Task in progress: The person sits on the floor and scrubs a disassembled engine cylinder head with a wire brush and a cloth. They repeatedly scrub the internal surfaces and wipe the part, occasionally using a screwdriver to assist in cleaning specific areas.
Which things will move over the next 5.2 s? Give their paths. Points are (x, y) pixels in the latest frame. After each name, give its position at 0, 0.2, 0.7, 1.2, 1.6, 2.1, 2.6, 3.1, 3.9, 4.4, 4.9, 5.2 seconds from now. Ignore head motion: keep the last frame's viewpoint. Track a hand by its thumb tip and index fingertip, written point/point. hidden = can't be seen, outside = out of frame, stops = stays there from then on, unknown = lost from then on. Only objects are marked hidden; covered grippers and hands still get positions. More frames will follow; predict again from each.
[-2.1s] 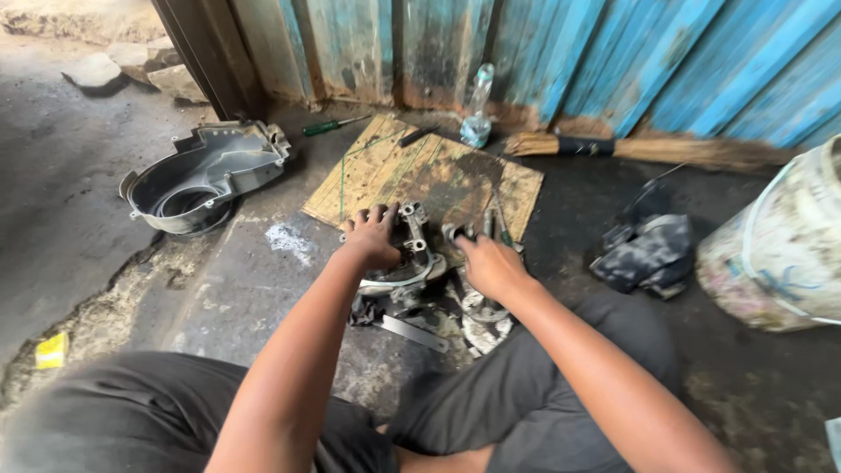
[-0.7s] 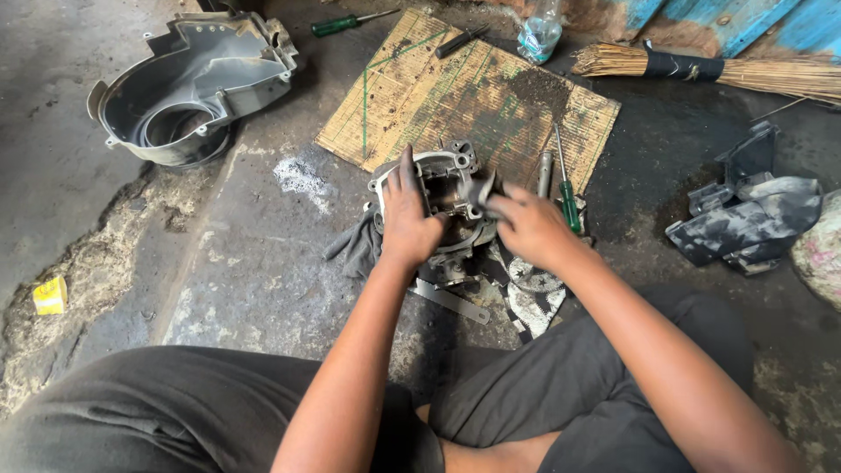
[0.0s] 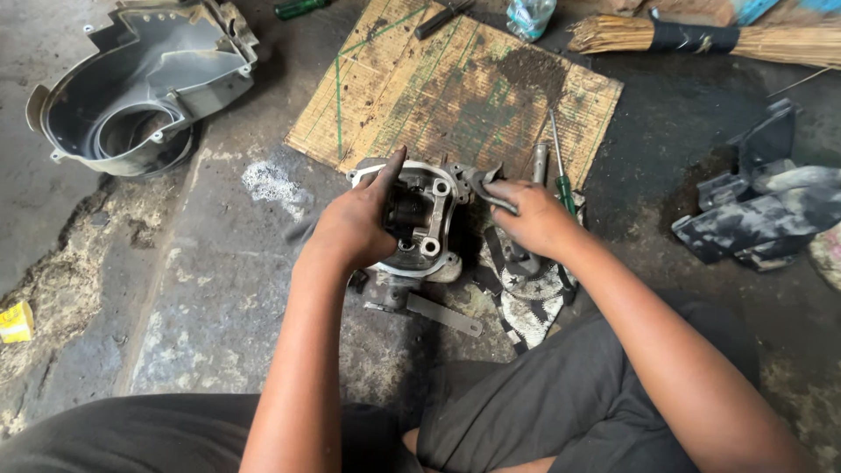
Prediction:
metal engine cylinder head: (413, 223) (413, 221) (412, 224) (415, 218) (415, 220) (410, 225) (404, 224) (401, 229) (418, 253) stops
dirty grey striped rag: (501, 217) (494, 224) (496, 215) (490, 222) (497, 269) (477, 266) (451, 272) (406, 272) (391, 254) (559, 280) (571, 314) (577, 325)
left hand: (380, 247)/(402, 143) (381, 241)/(401, 141) (379, 245)/(403, 140) (384, 239)/(401, 138) (389, 233)/(400, 139) (359, 222)/(369, 185) (343, 210)/(333, 176) (361, 205)/(344, 196) (380, 232)/(310, 182) (269, 249)/(219, 205) (545, 287)/(526, 183) (540, 297)/(507, 212)
right hand: (493, 210)/(488, 184) (486, 226)/(473, 199) (504, 224)/(484, 210) (499, 231)/(477, 199) (502, 278)/(472, 249) (487, 293)/(462, 262) (476, 302)/(450, 278) (422, 293)/(403, 280) (378, 274)/(376, 270) (567, 172)/(537, 163) (605, 222)/(572, 181) (590, 243)/(566, 224)

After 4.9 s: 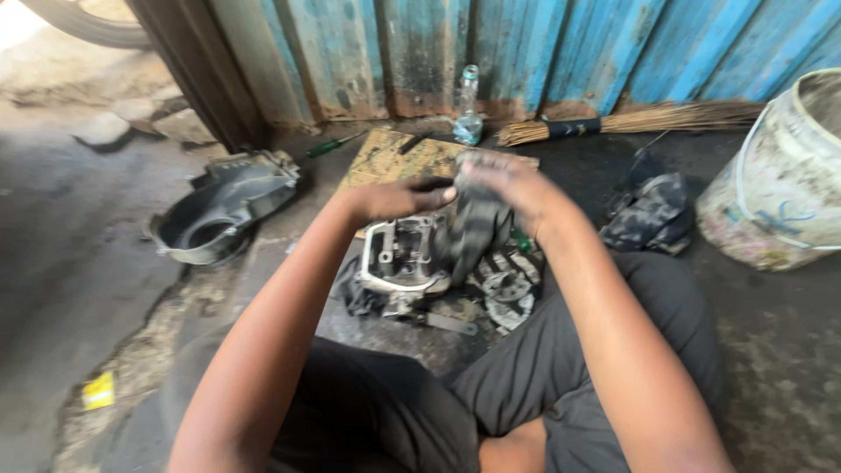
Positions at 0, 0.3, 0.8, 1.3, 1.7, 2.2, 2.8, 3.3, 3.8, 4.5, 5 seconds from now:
metal engine cylinder head: (405, 258) (405, 258) (405, 258) (405, 258) (393, 248) stops
dirty grey striped rag: (473, 223) (489, 248) (446, 248) (475, 265) (415, 286) (400, 293) (403, 291) (401, 284) (396, 278) (407, 274) (412, 277)
left hand: (452, 200)/(446, 178) (456, 215)/(442, 198) (433, 212)/(435, 216) (445, 268)/(446, 266) (386, 212)/(359, 206) (394, 218)/(372, 205) (387, 213)/(362, 203) (391, 221)/(385, 216) (391, 222)/(383, 216) (381, 213)/(378, 218) (386, 213)/(381, 218)
right hand: (466, 165)/(458, 162) (477, 195)/(471, 198) (455, 212)/(448, 218) (465, 246)/(462, 240) (420, 300)/(415, 284) (412, 300)/(415, 295) (410, 295)/(416, 296) (417, 293)/(405, 288) (406, 291)/(403, 291) (409, 291)/(409, 276) (410, 293)/(416, 283)

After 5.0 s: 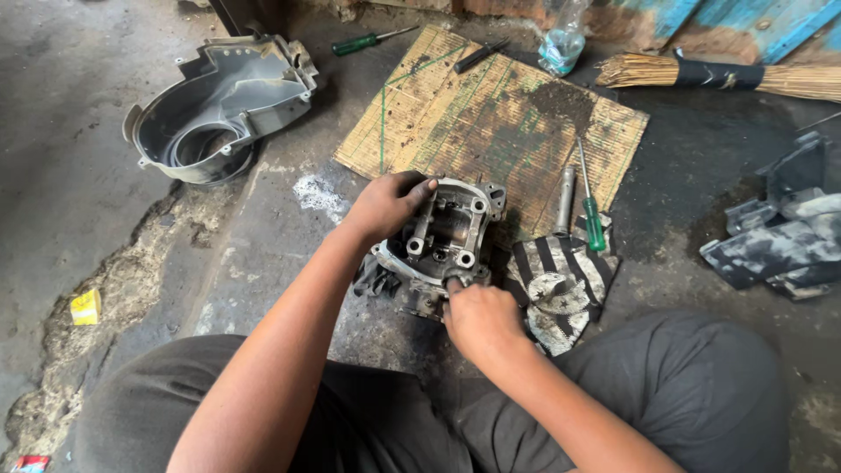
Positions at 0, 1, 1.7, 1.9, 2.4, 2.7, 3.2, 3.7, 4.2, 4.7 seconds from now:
dirty grey striped rag: (457, 280) (459, 278) (444, 276) (442, 272) (438, 262) (447, 273) (450, 271) (449, 274) (439, 265) (445, 260)
right hand: (452, 304)/(461, 288) (464, 306)/(458, 281) (451, 305)/(445, 282) (450, 304)/(444, 278) (443, 300)/(440, 275) (449, 304)/(449, 285) (455, 304)/(453, 281) (450, 308)/(451, 280) (457, 295)/(441, 268) (456, 294)/(447, 267)

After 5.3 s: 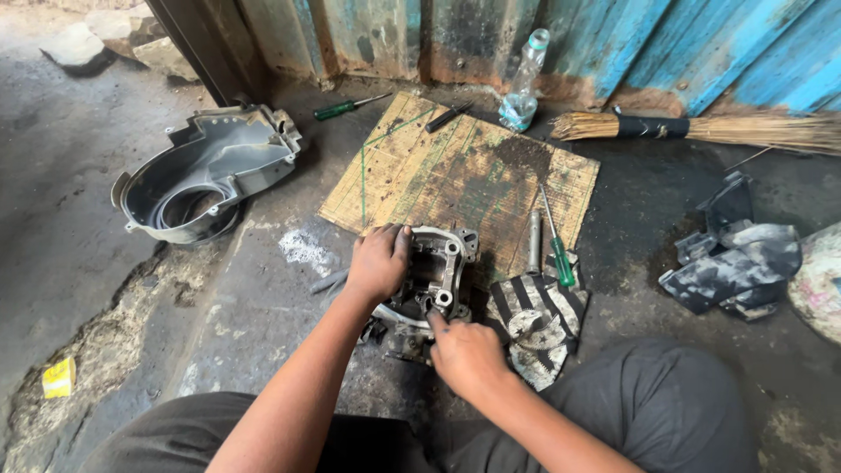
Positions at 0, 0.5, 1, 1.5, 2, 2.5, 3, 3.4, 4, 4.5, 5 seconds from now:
dirty grey striped rag: (436, 313) (434, 319) (431, 331) (490, 286) (490, 284) (492, 313) (476, 336) (511, 329) (506, 342) (519, 336) (504, 280)
left hand: (407, 232)/(404, 234) (408, 231)/(405, 232) (414, 243)/(400, 240) (403, 272)/(389, 241) (408, 278)/(390, 248) (406, 277)/(393, 249) (407, 266)/(396, 256) (414, 249)/(399, 242) (405, 239)/(401, 243) (406, 227)/(398, 245) (407, 225)/(398, 229)
right hand: (439, 346)/(438, 316) (448, 345)/(436, 323) (441, 366)/(428, 336) (490, 309)/(489, 285) (469, 296)/(468, 271) (482, 301)/(475, 273) (481, 357)/(469, 332) (489, 300)/(465, 284) (465, 315)/(459, 284) (484, 311)/(473, 281) (496, 284)/(502, 250)

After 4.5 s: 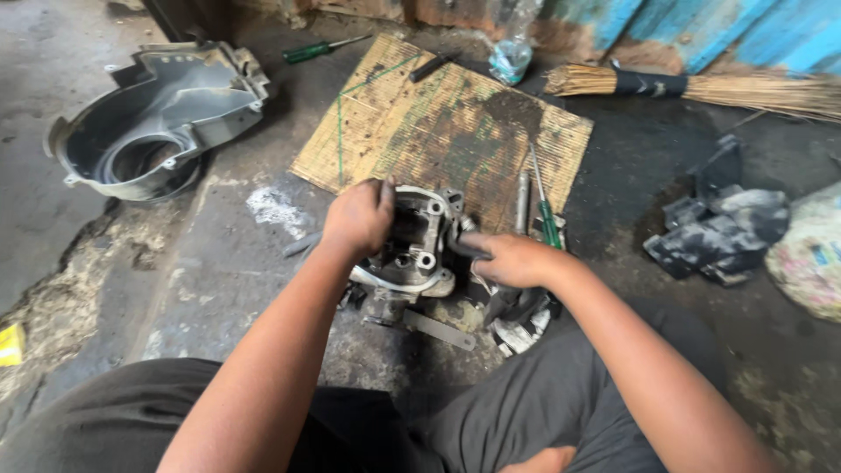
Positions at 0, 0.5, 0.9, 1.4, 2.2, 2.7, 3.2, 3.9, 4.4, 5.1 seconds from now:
metal engine cylinder head: (403, 244) (407, 233) (405, 236) (409, 241) (411, 242) (409, 245) (410, 241) (414, 238) (411, 264) (411, 264)
dirty grey striped rag: (510, 292) (497, 234) (480, 235) (477, 228) (438, 255) (483, 253) (465, 246) (500, 234) (493, 251) (491, 222)
left hand: (391, 179)/(382, 198) (392, 176)/(382, 181) (391, 172)/(384, 192) (392, 177)/(385, 193) (391, 176)/(383, 199) (390, 175)/(384, 195) (390, 175)/(383, 198) (391, 172)/(366, 147) (474, 225)/(471, 208) (464, 174)/(459, 152)
right hand: (475, 267)/(463, 236) (488, 239)/(495, 203) (475, 239)/(463, 211) (477, 230)/(469, 200) (452, 289)/(431, 258) (473, 264)/(475, 247) (453, 275)/(450, 266) (522, 200)/(500, 195) (523, 193)/(480, 232) (530, 200)/(521, 202)

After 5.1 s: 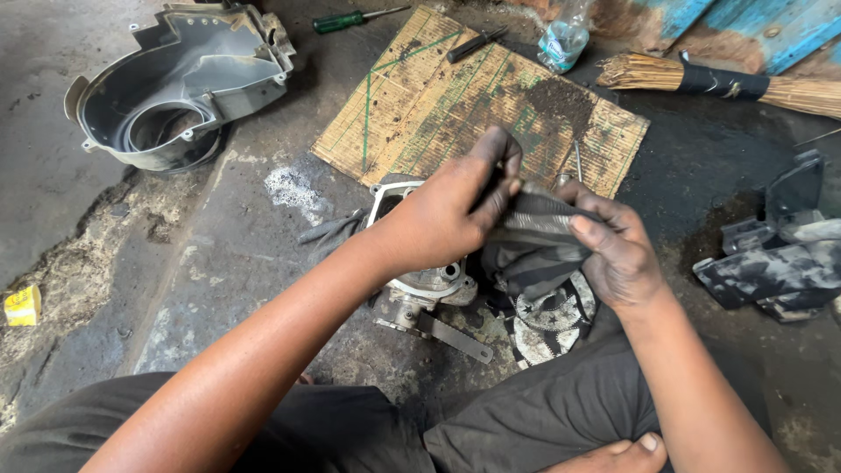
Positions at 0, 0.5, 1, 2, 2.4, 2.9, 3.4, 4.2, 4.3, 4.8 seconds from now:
metal engine cylinder head: (423, 273) (423, 273) (423, 273) (423, 273) (423, 273) (423, 273) (426, 259) (431, 237) stops
dirty grey striped rag: (536, 243) (555, 237) (526, 211) (558, 227) (557, 306) (529, 264) (472, 268) (504, 285) (499, 290) (491, 278)
left hand: (515, 187)/(511, 159) (525, 234)/(478, 216) (486, 182)/(472, 157) (572, 216)/(543, 203) (677, 358)/(765, 250) (661, 237)/(660, 148) (455, 205)/(453, 209) (404, 169)/(395, 164) (417, 182)/(405, 175) (413, 181)/(407, 177)
right hand: (584, 222)/(571, 221) (607, 209)/(598, 206) (555, 221)/(568, 210) (580, 206)/(586, 199) (594, 193)/(594, 194) (679, 192)/(664, 133) (595, 216)/(576, 203) (479, 255)/(482, 243) (464, 267)/(470, 262) (451, 266)/(450, 253)

